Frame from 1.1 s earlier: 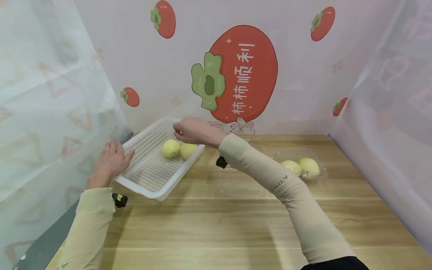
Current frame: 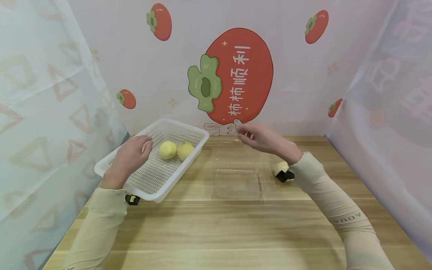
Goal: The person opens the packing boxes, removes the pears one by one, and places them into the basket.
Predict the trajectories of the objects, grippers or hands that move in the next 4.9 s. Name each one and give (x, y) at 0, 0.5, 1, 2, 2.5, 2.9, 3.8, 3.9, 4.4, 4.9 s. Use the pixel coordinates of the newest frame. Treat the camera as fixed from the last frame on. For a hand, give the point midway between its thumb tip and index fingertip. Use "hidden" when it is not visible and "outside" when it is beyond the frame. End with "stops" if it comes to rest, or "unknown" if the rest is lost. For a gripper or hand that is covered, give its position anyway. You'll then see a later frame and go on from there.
clear plastic clamshell box: (277, 162) (277, 162) (277, 162) (277, 162) (277, 162) (292, 166) stops
left hand: (147, 141) (169, 145) (194, 154) (249, 165) (273, 171) (284, 170) (295, 173) stops
right hand: (236, 139) (271, 136) (295, 139) (310, 149) (312, 152) (311, 157) (312, 160) (312, 161) (312, 162) (312, 165)

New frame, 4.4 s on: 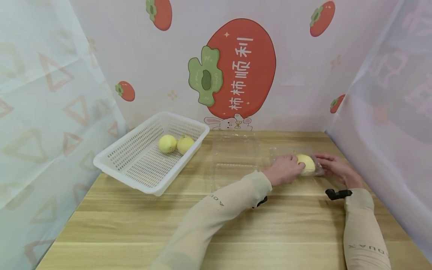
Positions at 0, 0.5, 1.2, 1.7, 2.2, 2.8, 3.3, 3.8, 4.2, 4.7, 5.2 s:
left hand: (296, 170) (298, 169) (298, 169) (299, 169) (299, 168) (299, 168) (299, 165) (298, 165) (299, 159) (298, 148) (291, 139)

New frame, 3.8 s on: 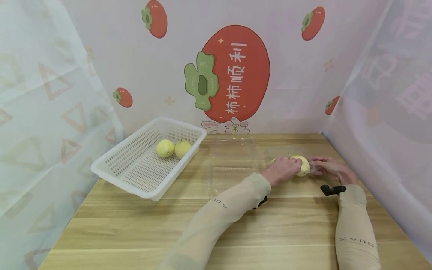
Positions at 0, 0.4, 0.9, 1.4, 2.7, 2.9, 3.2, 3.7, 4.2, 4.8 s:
left hand: (294, 166) (295, 161) (294, 149) (286, 141) (250, 128) (247, 126) (242, 125) (228, 128) (209, 128) (183, 126)
right hand: (309, 162) (308, 163) (306, 164) (307, 166) (311, 168) (308, 168) (314, 167) (316, 156) (307, 152) (287, 151)

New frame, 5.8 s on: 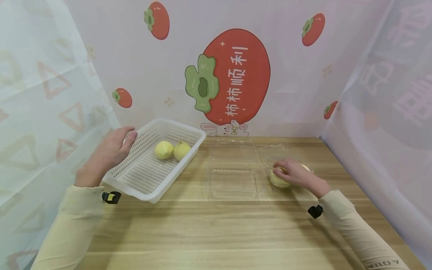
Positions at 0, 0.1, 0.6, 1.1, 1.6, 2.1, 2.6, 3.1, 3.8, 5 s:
yellow pear: (280, 178) (280, 178) (280, 178) (280, 178) (280, 177) (280, 178) (280, 176) (279, 167) (260, 150) (193, 134)
left hand: (130, 131) (126, 133) (114, 136) (112, 142) (114, 143) unknown
right hand: (270, 170) (270, 172) (269, 174) (266, 170) (266, 170) (270, 173) (267, 171) (266, 165) (248, 151) (181, 138)

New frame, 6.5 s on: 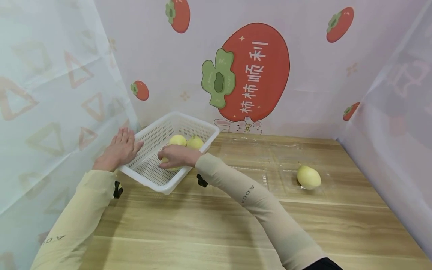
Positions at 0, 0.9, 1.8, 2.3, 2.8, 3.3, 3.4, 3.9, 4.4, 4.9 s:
right hand: (156, 165) (157, 163) (180, 151) (195, 152) (214, 155) (243, 153) (248, 153) (272, 156) (287, 165) (292, 171)

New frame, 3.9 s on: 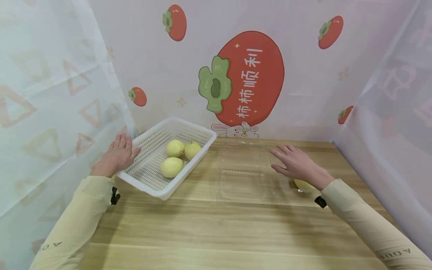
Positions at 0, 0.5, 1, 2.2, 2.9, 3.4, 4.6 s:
yellow pear: (304, 183) (304, 183) (304, 180) (303, 180) (297, 157) (275, 148) (222, 132)
right hand: (269, 159) (283, 168) (289, 173) (289, 176) (283, 156) (262, 145) (206, 134)

